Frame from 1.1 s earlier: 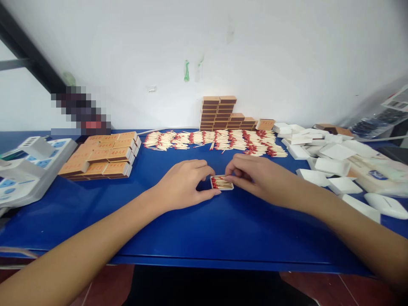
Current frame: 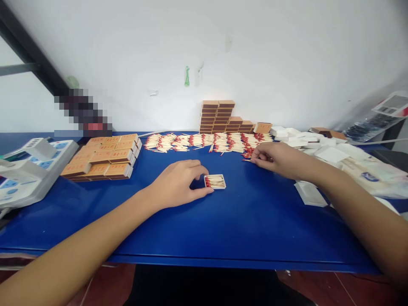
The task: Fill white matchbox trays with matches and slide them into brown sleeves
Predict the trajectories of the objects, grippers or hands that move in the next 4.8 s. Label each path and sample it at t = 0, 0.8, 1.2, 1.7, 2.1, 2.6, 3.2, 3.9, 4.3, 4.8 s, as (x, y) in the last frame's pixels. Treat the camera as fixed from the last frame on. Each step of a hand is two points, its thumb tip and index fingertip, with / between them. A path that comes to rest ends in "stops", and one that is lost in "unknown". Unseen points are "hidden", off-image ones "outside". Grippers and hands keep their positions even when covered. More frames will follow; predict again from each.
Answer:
white matchbox tray: (215, 182) (221, 182) (220, 183) (221, 183) (220, 182) (220, 183) (215, 179) (208, 174) (207, 172) (211, 172)
brown matchbox sleeve: (263, 128) (263, 128) (263, 128) (263, 128) (263, 128) (263, 128) (263, 128) (269, 120) (237, 170) (231, 172)
red-tipped match: (249, 161) (222, 177) (222, 178) (221, 179) hidden hidden hidden hidden hidden hidden
left hand: (210, 189)/(208, 179) (219, 190)/(214, 180) (217, 191)/(213, 180) (218, 191)/(214, 181) (218, 191)/(213, 181) (218, 191)/(213, 181) (212, 187)/(207, 179) (204, 182)/(200, 173) (205, 179)/(201, 171) (209, 180)/(207, 171)
right hand: (248, 161)/(256, 164) (232, 176)/(232, 178) (231, 176)/(233, 179) (228, 178)/(228, 180) (225, 183)/(220, 187) (231, 186)/(217, 191) (279, 123)/(283, 125) (259, 122)/(269, 122) (231, 167)/(240, 166) (230, 180)/(233, 172)

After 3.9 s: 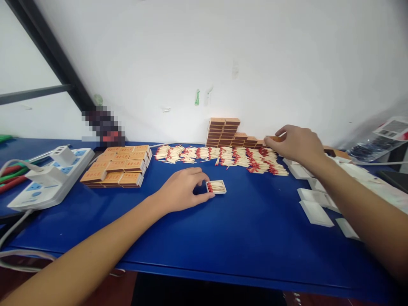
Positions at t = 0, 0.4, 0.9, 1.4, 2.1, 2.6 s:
brown matchbox sleeve: (273, 140) (243, 185) (237, 186) (235, 180) (236, 180) (233, 181)
left hand: (212, 195)/(208, 186) (213, 193)/(209, 184) (217, 194)/(214, 184) (216, 192)/(216, 182) (218, 191)/(217, 179) (223, 193)/(219, 179)
right hand: (263, 142)/(272, 142) (237, 182)/(245, 181) (236, 195)/(239, 187) (235, 188)/(235, 178) (232, 188)/(234, 179) (229, 190)/(229, 180)

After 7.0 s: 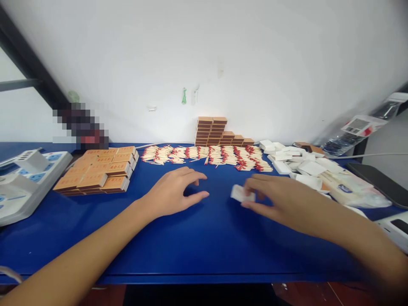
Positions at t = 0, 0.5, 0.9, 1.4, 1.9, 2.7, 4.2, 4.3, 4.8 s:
white matchbox tray: (243, 195) (209, 192) (206, 186) stops
red-tipped match: hidden hidden hidden (231, 164) (210, 183) hidden hidden hidden hidden
red-tipped match: hidden hidden hidden hidden hidden (218, 167) (208, 188) (208, 188) hidden
left hand: (206, 196)/(206, 181) (204, 199)/(203, 189) (202, 192)/(202, 184) stops
right hand: (245, 200)/(250, 200) (233, 163)/(231, 164) (233, 162)/(233, 164) (233, 161)/(235, 166) (216, 181)/(218, 184) (221, 165)/(218, 168) (210, 183)/(211, 188) (210, 185)/(211, 189) (230, 165)/(230, 166)

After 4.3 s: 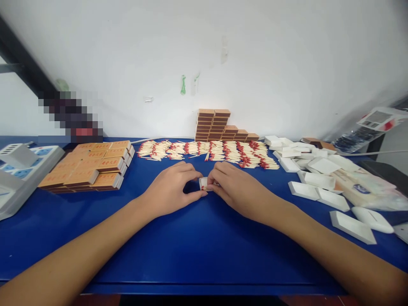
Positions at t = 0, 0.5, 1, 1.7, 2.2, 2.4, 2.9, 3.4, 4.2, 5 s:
red-tipped match: hidden hidden hidden hidden hidden (229, 163) (230, 164) (209, 180) hidden hidden
right hand: (211, 183)/(211, 188) (232, 161)/(233, 162) (233, 160)/(235, 165) (233, 160)/(235, 163) (230, 160)/(234, 164) (230, 162)/(233, 165) (230, 161)/(233, 166) (211, 177)/(214, 181) (218, 164)/(214, 163) (216, 164)/(213, 165)

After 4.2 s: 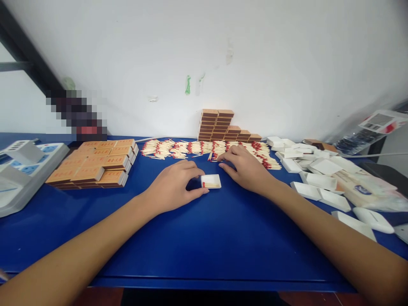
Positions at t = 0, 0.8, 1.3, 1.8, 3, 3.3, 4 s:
right hand: (221, 163)/(216, 162) (219, 163)/(216, 164) (218, 165)/(218, 169) (219, 166)/(218, 168) (213, 177)/(215, 180) (214, 175)/(217, 179) (234, 160)/(235, 165)

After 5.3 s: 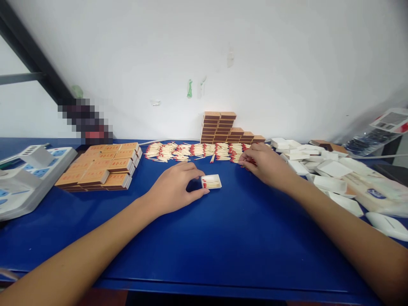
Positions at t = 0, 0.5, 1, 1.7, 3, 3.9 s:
red-tipped match: hidden (242, 166) (242, 166) (214, 181) hidden hidden
red-tipped match: hidden hidden hidden hidden (252, 172) (238, 173)
right hand: (241, 161)/(245, 166) (242, 162)/(246, 167) (243, 162)/(245, 168) (217, 179)/(218, 185) (253, 171)/(256, 173) (237, 172)/(241, 177)

